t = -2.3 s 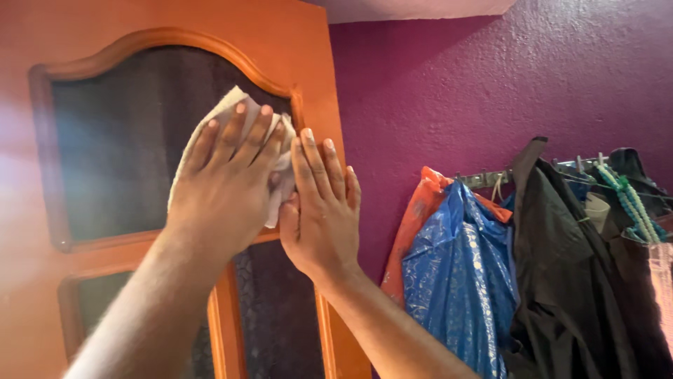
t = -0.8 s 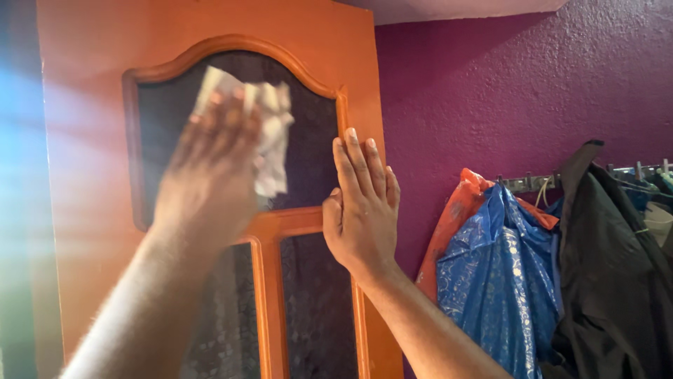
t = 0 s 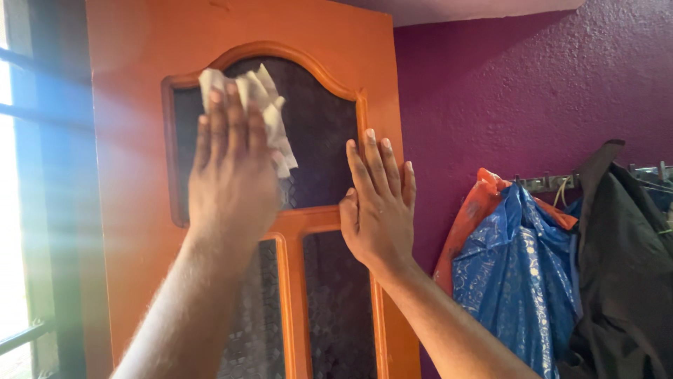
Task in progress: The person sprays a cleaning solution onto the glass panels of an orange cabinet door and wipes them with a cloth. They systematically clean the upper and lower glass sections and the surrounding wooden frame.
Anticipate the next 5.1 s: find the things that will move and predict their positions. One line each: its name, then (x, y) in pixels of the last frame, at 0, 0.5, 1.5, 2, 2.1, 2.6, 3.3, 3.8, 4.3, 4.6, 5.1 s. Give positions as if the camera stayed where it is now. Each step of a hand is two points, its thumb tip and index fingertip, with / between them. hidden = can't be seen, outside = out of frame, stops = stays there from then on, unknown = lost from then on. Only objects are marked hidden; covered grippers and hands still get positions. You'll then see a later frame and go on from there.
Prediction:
white cleaning cloth: (248, 118) (241, 129) (254, 126) (270, 122) (269, 116) (298, 140) (292, 132) (316, 148) (315, 137) (315, 167) (114, 46)
left hand: (272, 149)/(252, 96) (270, 150)/(240, 98) (260, 162)/(259, 107) (280, 153)/(286, 101) (286, 141)/(280, 92) (305, 171)/(318, 128) (296, 165)/(314, 116) (332, 179)/(349, 143) (334, 168)/(345, 133) (326, 194)/(346, 163) (170, 79)/(118, 3)
right hand: (354, 194)/(355, 143) (354, 196)/(354, 145) (353, 196)/(352, 148) (353, 197)/(354, 149) (354, 197)/(354, 149) (355, 199)/(354, 152) (354, 198)/(357, 150) (357, 199)/(362, 159) (367, 196)/(378, 147) (368, 194)/(376, 148) (365, 194)/(371, 147)

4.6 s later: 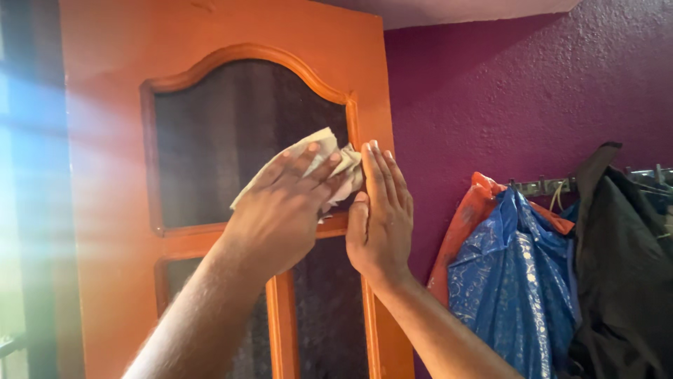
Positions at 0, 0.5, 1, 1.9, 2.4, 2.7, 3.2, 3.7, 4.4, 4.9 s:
white cleaning cloth: (307, 168) (80, 39) (123, 34) (149, 38) (164, 55) (155, 52) (156, 54) (161, 50) (175, 26) (183, 70)
left hand: (319, 197)/(340, 164) (146, 75)/outside (179, 58)/outside (186, 60)/(171, 8) (196, 87)/(192, 29) (195, 90)/(189, 38) (195, 91)/(194, 38) (193, 89)/(192, 33) (200, 73)/outside (207, 120)/(199, 43)
right hand: (363, 196)/(371, 147) (361, 196)/(365, 147) (356, 196)/(359, 147) (358, 195)/(361, 147) (355, 195)/(363, 146) (330, 157)/(355, 101) (332, 115)/(350, 64) (322, 123)/(341, 70) (325, 122)/(346, 68) (329, 122)/(350, 69)

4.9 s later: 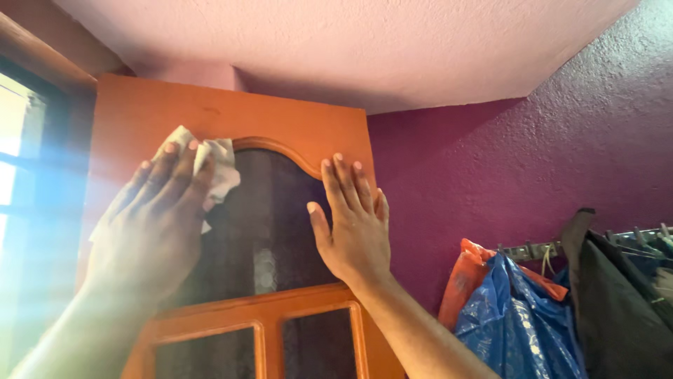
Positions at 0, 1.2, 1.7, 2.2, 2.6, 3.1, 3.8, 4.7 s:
white cleaning cloth: (187, 174) (202, 135) (229, 148) (184, 129) (259, 141) (272, 177) (205, 139) (209, 130)
left hand: (204, 212)/(203, 153) (202, 159)/(193, 115) (220, 181)/(225, 132) (193, 160)/(179, 123) (256, 176)/(250, 128) (254, 188)/(269, 144) (212, 181)/(206, 136) (203, 159)/(203, 115)
right hand: (314, 207)/(330, 163) (311, 209)/(329, 165) (315, 207)/(330, 164) (314, 209)/(331, 166) (315, 207)/(330, 166) (316, 209)/(318, 179) (313, 211)/(315, 194) (317, 218)/(321, 185)

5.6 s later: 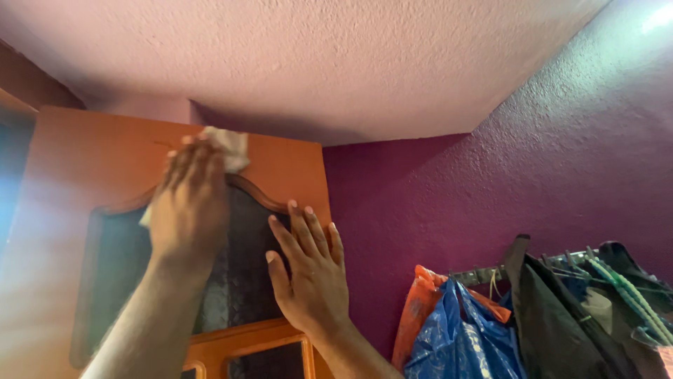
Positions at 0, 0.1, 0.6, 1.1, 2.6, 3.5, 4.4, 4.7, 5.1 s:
white cleaning cloth: (210, 163) (237, 172) (232, 169) (260, 177) (167, 171) (84, 193) (79, 230) (53, 204) (71, 209)
left hand: (210, 178)/(212, 147) (236, 182)/(242, 153) (236, 178)/(240, 150) (267, 181)/(269, 151) (184, 189)/(191, 158) (125, 218)/(122, 168) (100, 259)/(102, 199) (85, 217)/(93, 167) (96, 231)/(99, 178)
right hand: (273, 255)/(276, 220) (272, 257)/(275, 221) (279, 255)/(283, 220) (285, 263)/(288, 227) (281, 270)/(282, 234) (278, 271)/(280, 231) (218, 256)/(232, 206) (217, 256)/(230, 209) (221, 253)/(235, 206)

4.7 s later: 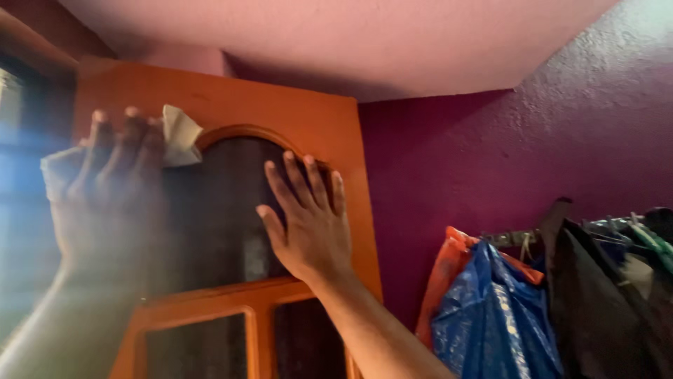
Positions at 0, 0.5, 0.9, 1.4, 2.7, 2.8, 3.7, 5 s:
white cleaning cloth: (126, 153) (141, 159) (145, 190) (133, 203) (137, 181) (139, 205) (127, 262) (101, 240)
left hand: (152, 166)/(156, 119) (161, 179)/(161, 130) (157, 213)/(167, 167) (151, 220)/(153, 175) (121, 208)/(117, 182) (132, 237)/(118, 202) (96, 229)/(114, 217) (152, 269)/(99, 211)
right hand: (264, 208)/(275, 164) (268, 205)/(279, 162) (267, 204)/(279, 160) (268, 206)/(280, 161) (268, 248)/(265, 204) (270, 250)/(269, 205) (272, 251)/(268, 209) (272, 251)/(268, 211)

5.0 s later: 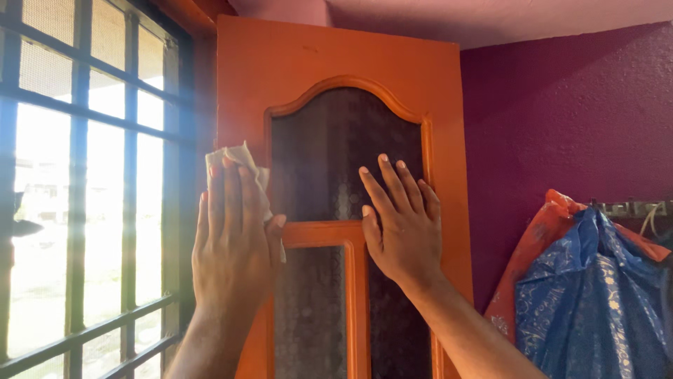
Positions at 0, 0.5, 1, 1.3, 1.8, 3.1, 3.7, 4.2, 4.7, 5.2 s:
white cleaning cloth: (242, 189) (238, 137) (245, 200) (244, 200) (247, 215) (262, 203) (253, 191) (247, 178) (247, 204) (250, 187)
left hand: (277, 216)/(240, 167) (273, 164)/(241, 112) (279, 227)/(247, 184) (278, 236)/(248, 191) (288, 253)/(252, 204) (295, 237)/(270, 191) (281, 221)/(257, 178) (278, 207)/(252, 162) (284, 235)/(250, 195) (282, 220)/(255, 178)
right hand: (369, 208)/(366, 171) (367, 207)/(363, 170) (366, 206)/(365, 170) (366, 207)/(364, 171) (363, 208)/(361, 173) (322, 216)/(329, 169) (324, 216)/(330, 172) stops

